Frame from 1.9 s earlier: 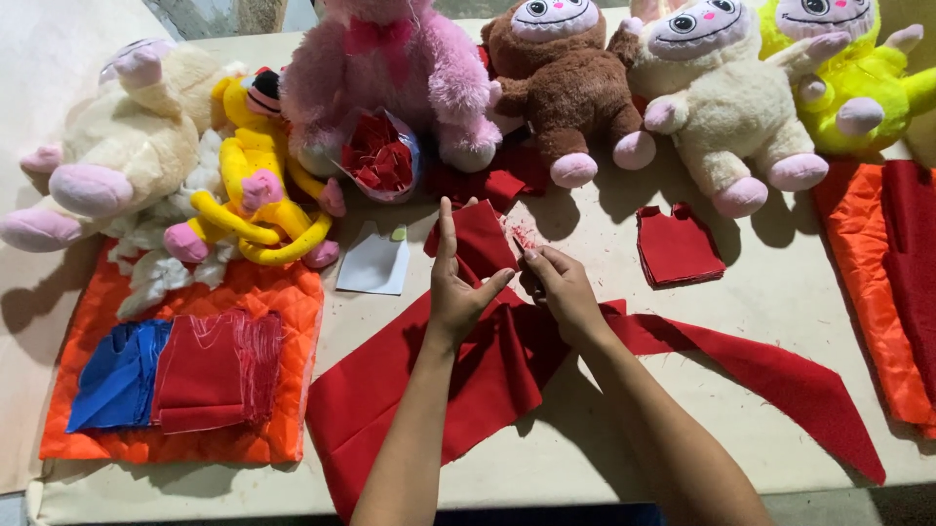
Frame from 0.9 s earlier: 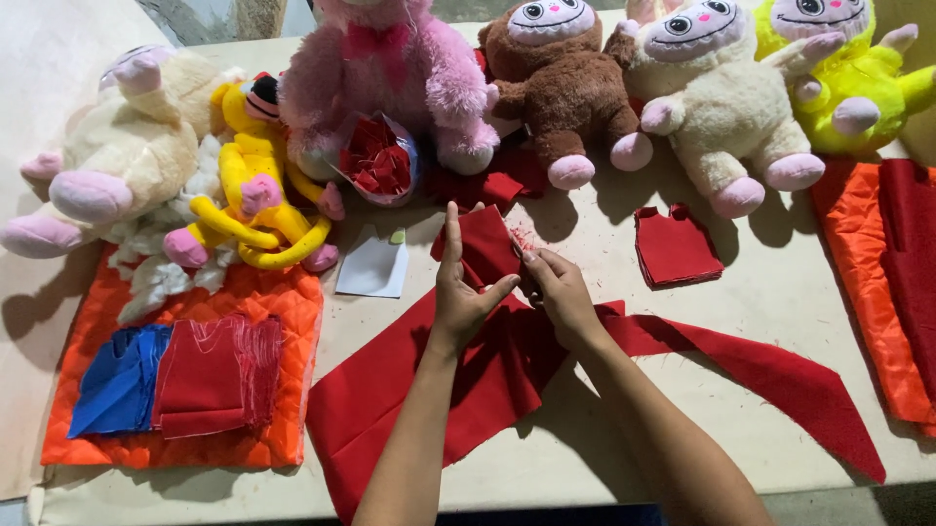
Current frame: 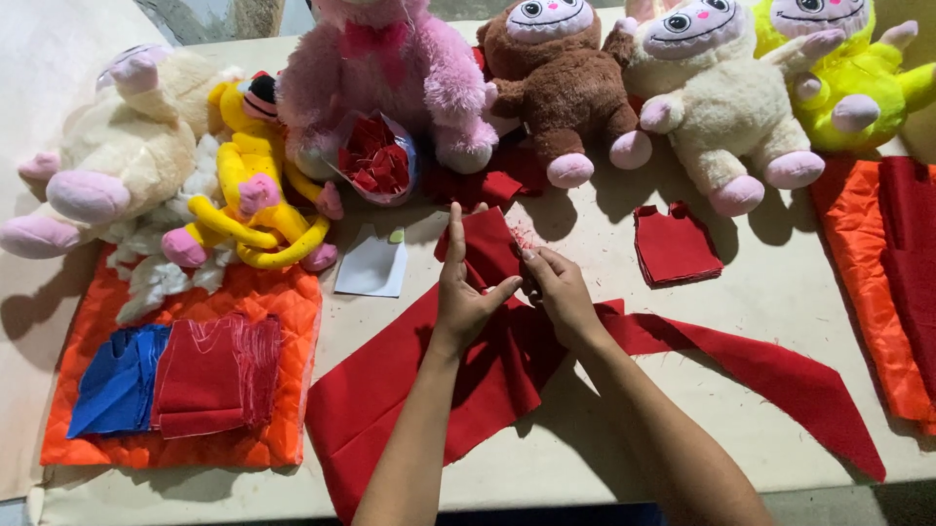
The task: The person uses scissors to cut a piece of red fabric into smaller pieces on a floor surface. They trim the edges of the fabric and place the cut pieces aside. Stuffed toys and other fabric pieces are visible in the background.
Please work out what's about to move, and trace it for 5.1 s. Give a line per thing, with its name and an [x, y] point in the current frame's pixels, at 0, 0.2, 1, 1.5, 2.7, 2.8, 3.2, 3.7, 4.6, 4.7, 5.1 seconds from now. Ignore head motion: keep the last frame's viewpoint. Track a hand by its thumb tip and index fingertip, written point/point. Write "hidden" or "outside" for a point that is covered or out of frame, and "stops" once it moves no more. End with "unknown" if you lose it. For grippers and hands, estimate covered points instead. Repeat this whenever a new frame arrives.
small red fabric piece: [487, 247] [488, 246] [488, 248] [490, 248] [500, 254] [501, 254] [502, 254] [505, 257] [492, 269] [493, 269] [506, 279]
small black thread scissors: [525, 266] [526, 266] [526, 263] [525, 259] [536, 265] [535, 266] [537, 264] [543, 260] [525, 258] stops
left hand: [520, 278]/[451, 203] [520, 279]/[451, 203] [523, 281]/[452, 203] [521, 281]/[452, 203] [532, 290]/[469, 207] [532, 288]/[469, 207] [534, 290]/[472, 207] [535, 296]/[478, 209] [502, 254]/[489, 265] [501, 255]/[491, 267] [510, 261]/[506, 276]
right hand: [524, 255]/[518, 272] [528, 253]/[519, 269] [528, 253]/[520, 269] [529, 252]/[521, 268] [532, 249]/[526, 266] [533, 250]/[526, 269] [532, 247]/[529, 268] [544, 238]/[534, 251] [535, 244]/[520, 277] [533, 247]/[518, 279] [539, 248]/[530, 281]

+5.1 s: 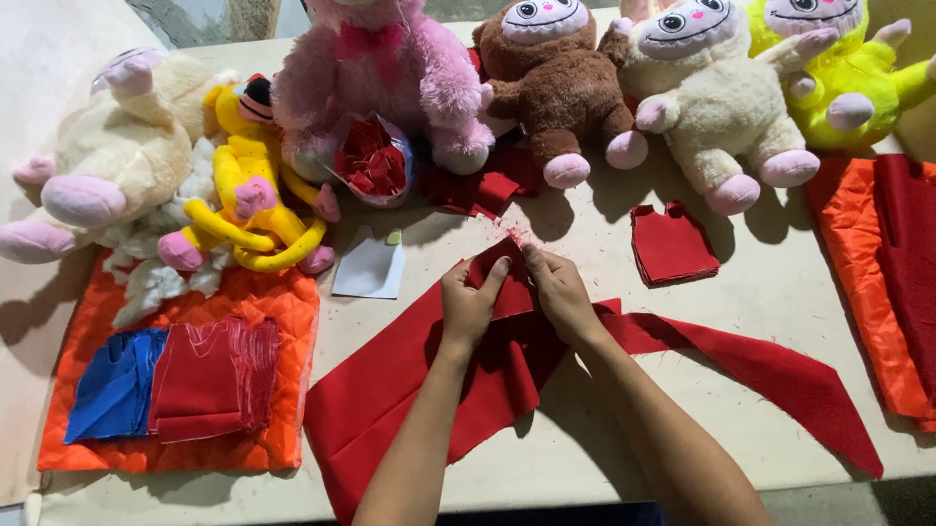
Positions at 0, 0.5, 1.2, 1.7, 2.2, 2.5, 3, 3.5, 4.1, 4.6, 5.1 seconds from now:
small red fabric piece: [503, 279] [503, 278] [500, 278] [500, 281] [498, 280] [497, 279] [496, 269] [495, 270] [489, 276] [498, 304] [508, 254]
small black thread scissors: [525, 259] [525, 261] [525, 261] [525, 260] [524, 257] [525, 255] [538, 256] [539, 241] [536, 256] [533, 255] [562, 237]
left hand: [507, 261]/[503, 276] [507, 256]/[506, 268] [507, 258]/[509, 265] [507, 261]/[509, 263] [507, 261]/[507, 264] [506, 261]/[505, 265] [490, 257]/[491, 271] [493, 250]/[484, 285] [480, 246]/[471, 257] [493, 259]/[484, 260] [485, 247]/[473, 219]
right hand: [536, 247]/[527, 281] [526, 245]/[518, 274] [523, 237]/[524, 276] [528, 240]/[525, 277] [531, 240]/[528, 274] [531, 240]/[524, 277] [547, 228]/[528, 255] [526, 245]/[523, 256] [516, 277]/[523, 278] [511, 280]/[521, 282] [536, 241]/[538, 241]

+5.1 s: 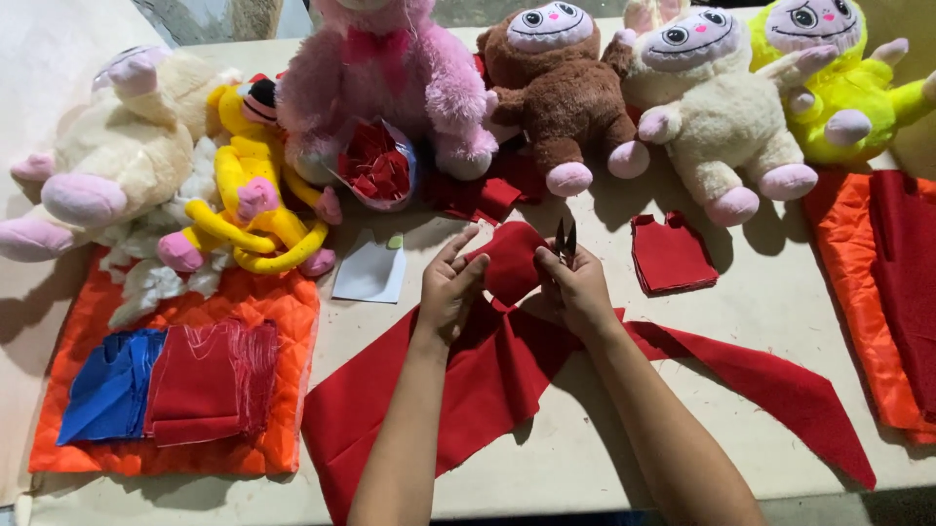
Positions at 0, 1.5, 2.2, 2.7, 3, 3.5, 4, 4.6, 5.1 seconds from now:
small red fabric piece: [510, 262] [482, 226] [500, 258] [519, 298] [510, 288] [505, 273] [493, 265] [488, 258] [486, 257]
small black thread scissors: [565, 245] [521, 274] [560, 244] [554, 245] [545, 246] [550, 249] [544, 262] [533, 266] [531, 264]
left hand: [488, 255]/[476, 227] [452, 256]/[448, 215] [492, 268]/[457, 217] [512, 285]/[519, 292] [524, 294]/[514, 300] [499, 263]/[506, 281] [515, 275]/[504, 270] [506, 270]/[499, 259] [501, 272]/[495, 257]
right hand: [538, 249]/[540, 248] [521, 264]/[515, 300] [535, 252]/[542, 254] [531, 257]/[534, 254] [528, 252]/[531, 264] [528, 258]/[538, 267] [553, 234]/[536, 268] [532, 248]/[535, 290] [534, 244]/[535, 285]

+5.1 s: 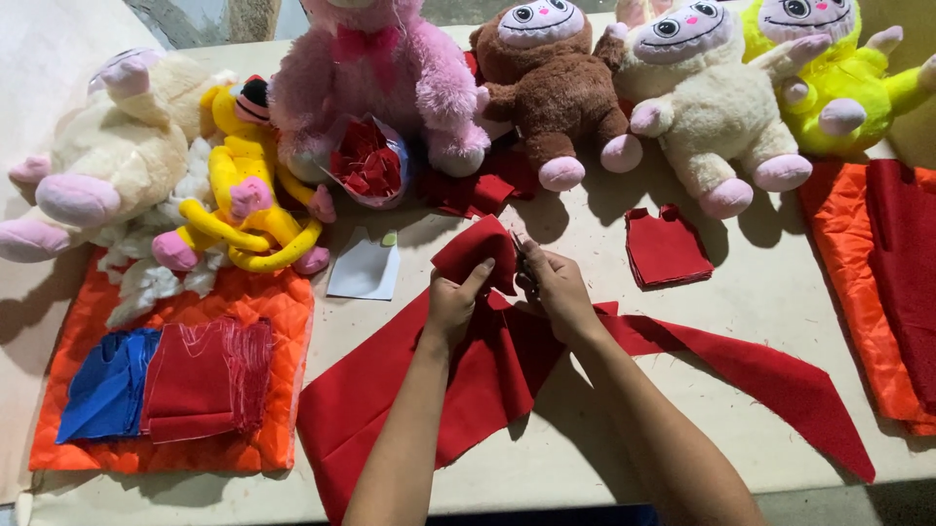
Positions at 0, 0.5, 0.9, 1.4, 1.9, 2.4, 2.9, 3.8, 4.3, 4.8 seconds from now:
small red fabric piece: [478, 251] [480, 254] [480, 255] [480, 253] [478, 252] [480, 252] [483, 253] [500, 299] [670, 234] [661, 244]
small black thread scissors: [522, 257] [524, 260] [525, 260] [527, 256] [524, 254] [525, 262] [533, 259] [532, 254] [714, 222] [698, 236]
left hand: [493, 266]/[487, 252] [496, 275]/[489, 257] [494, 278]/[489, 260] [490, 278]/[486, 260] [484, 273]/[481, 258] [492, 271]/[492, 257] [492, 276]/[489, 259] [501, 269]/[493, 249] [478, 247]/[483, 248] [486, 252]/[489, 252]
right hand: [525, 237]/[526, 279] [527, 238]/[529, 281] [527, 238]/[524, 277] [529, 234]/[525, 272] [528, 235]/[521, 271] [527, 239]/[525, 279] [540, 236]/[534, 272] [499, 275]/[515, 278] [684, 220]/[697, 233] [679, 243]/[686, 232]

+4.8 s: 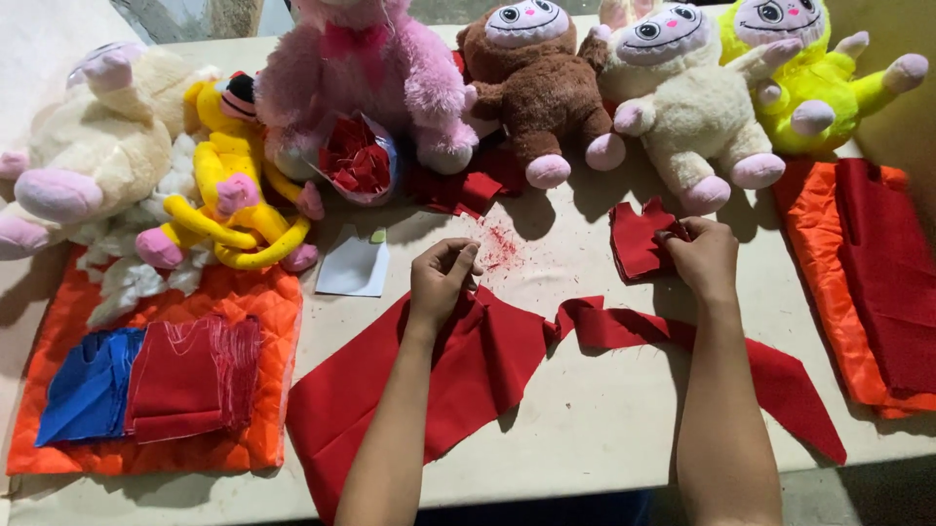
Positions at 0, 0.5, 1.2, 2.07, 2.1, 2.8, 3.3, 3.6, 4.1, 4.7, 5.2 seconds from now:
small black thread scissors: [679, 229] [642, 218] [457, 251] [399, 255] [399, 256] [403, 251] stops
tiny red fabric trimmings: [500, 247] [500, 247] [500, 247] [488, 239] [490, 236] [495, 233] [484, 224] [498, 239] [498, 241] hidden hidden
left hand: [475, 246]/[477, 246] [479, 248]/[481, 245] [468, 238]/[484, 229] [380, 233]/[408, 232] stops
right hand: [661, 236]/[668, 226] [636, 233]/[643, 211] [478, 291]/[458, 239] [478, 247]/[509, 220] [484, 240]/[512, 222] [499, 245]/[503, 241] [488, 252]/[487, 246] [509, 245]/[503, 235] [512, 244]/[511, 236] [496, 232]/[490, 211] [501, 264]/[492, 257]

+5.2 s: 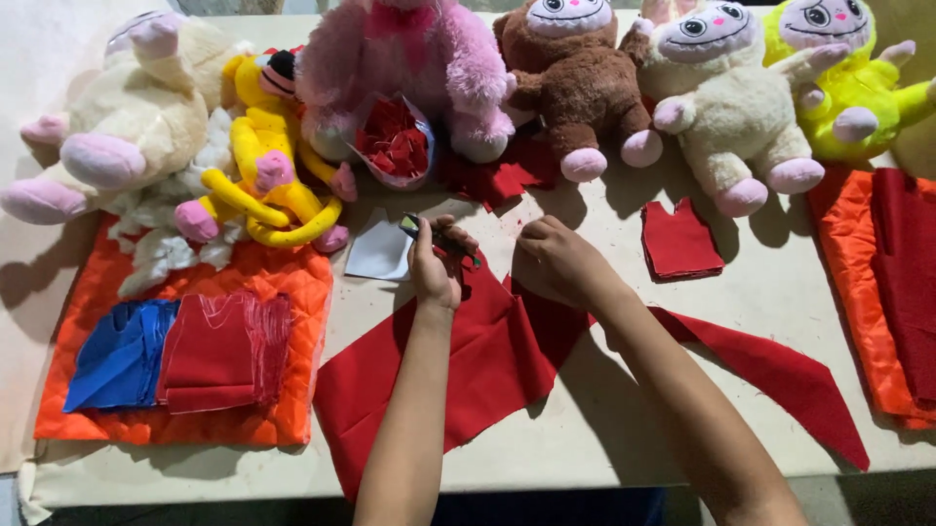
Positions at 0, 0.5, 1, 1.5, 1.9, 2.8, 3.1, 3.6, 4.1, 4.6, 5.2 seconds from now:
small black thread scissors: [436, 238] [409, 249] [419, 245] [422, 247] [426, 244] [428, 245] [431, 246] [433, 247] stops
left hand: [420, 219]/[449, 219] [392, 233]/[417, 226] [401, 227]/[427, 223] [405, 227]/[432, 226] [411, 225]/[438, 225] [413, 223]/[441, 224] [416, 224]/[444, 225] stops
right hand: [532, 258]/[522, 251] [489, 256]/[456, 231] [558, 231]/[548, 204] [540, 244]/[526, 225] [527, 263]/[529, 223] [554, 269]/[591, 238] [531, 284]/[553, 238] [543, 273]/[590, 248] [517, 298]/[520, 284] [525, 287]/[529, 270] [523, 274]/[532, 250]

